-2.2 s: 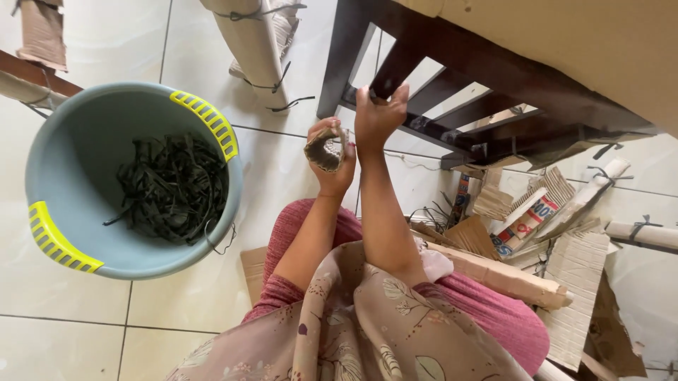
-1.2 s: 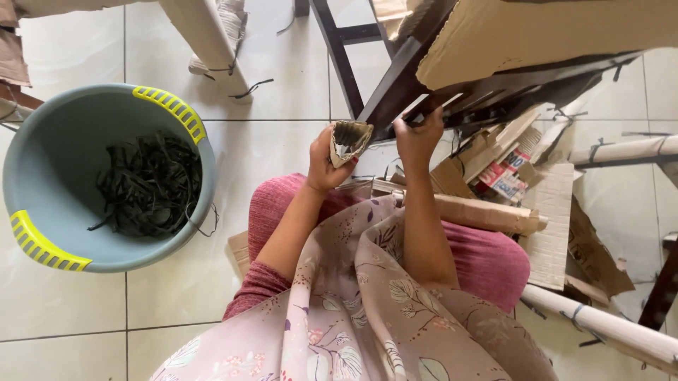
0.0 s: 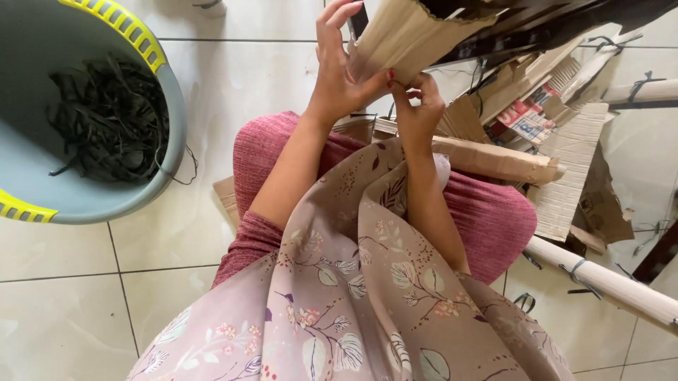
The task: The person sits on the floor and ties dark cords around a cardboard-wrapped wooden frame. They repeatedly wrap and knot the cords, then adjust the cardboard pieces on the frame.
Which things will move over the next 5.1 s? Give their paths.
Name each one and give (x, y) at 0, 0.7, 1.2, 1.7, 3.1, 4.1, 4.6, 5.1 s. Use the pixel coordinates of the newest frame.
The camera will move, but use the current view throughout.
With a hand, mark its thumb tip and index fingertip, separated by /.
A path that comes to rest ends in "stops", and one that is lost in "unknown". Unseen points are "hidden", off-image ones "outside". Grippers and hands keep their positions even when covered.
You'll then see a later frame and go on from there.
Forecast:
curled brown cardboard sleeve: (408, 40) (382, 61) (379, 61) (379, 75) (391, 36) (387, 39) (381, 44) (389, 49)
dark cord: (431, 104) (431, 104) (425, 102) (472, 163) (468, 147) (418, 159) (481, 126) (467, 97)
left hand: (391, 70)/(358, 8) (388, 93)/(339, 55) (388, 110)/(368, 105) (426, 153)/(427, 144) (352, 87)/(373, 80) (400, 130)/(380, 128) (380, 99)/(378, 110) (377, 97)/(380, 111)
right hand: (392, 82)/(401, 79) (387, 142)/(391, 138) (384, 111)/(391, 120) (436, 147)/(429, 146) (485, 161)/(484, 155) (434, 163)/(433, 156) (479, 148)/(481, 147) (461, 124)/(464, 123)

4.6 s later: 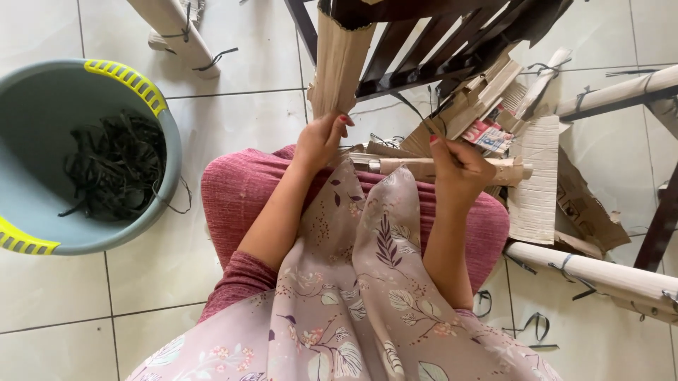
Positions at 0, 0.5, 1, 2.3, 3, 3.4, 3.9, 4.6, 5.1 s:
curled brown cardboard sleeve: (337, 69) (338, 64) (328, 46) stops
dark cord: (418, 112) (401, 89) (375, 70) (306, 25) (329, 61) (333, 55) (359, 62) (345, 64) (329, 38)
left hand: (346, 116)/(347, 129) (342, 113)/(347, 126) (292, 70)/(299, 61) (259, 57)/(258, 41) (346, 97)/(353, 99) (342, 98)/(348, 90) (348, 60)/(350, 58) (352, 66)/(357, 64) (343, 55)/(335, 42)
right hand: (433, 143)/(435, 141) (413, 124)/(415, 123) (392, 83)/(385, 88) (369, 65)/(380, 58) (338, 65)/(353, 72) (342, 69)/(348, 73) (355, 73)/(368, 68) (351, 85)/(358, 68) (356, 67)/(353, 59)

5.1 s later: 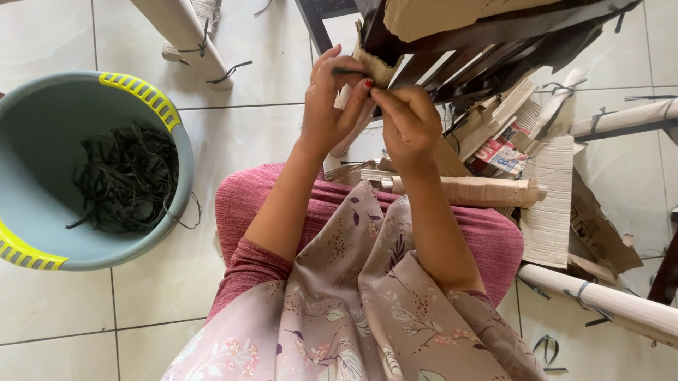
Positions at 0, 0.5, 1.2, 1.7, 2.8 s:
dark cord: (358, 75) (362, 85) (366, 88) (366, 87) (387, 85)
left hand: (365, 82)/(357, 69) (365, 97)/(354, 87) (356, 100)/(358, 99) (329, 89)/(345, 95) (384, 86)/(387, 86)
right hand: (378, 95)/(375, 88) (380, 90)/(373, 93) (378, 94)/(373, 90) (397, 79)/(394, 84) (385, 94)/(392, 85)

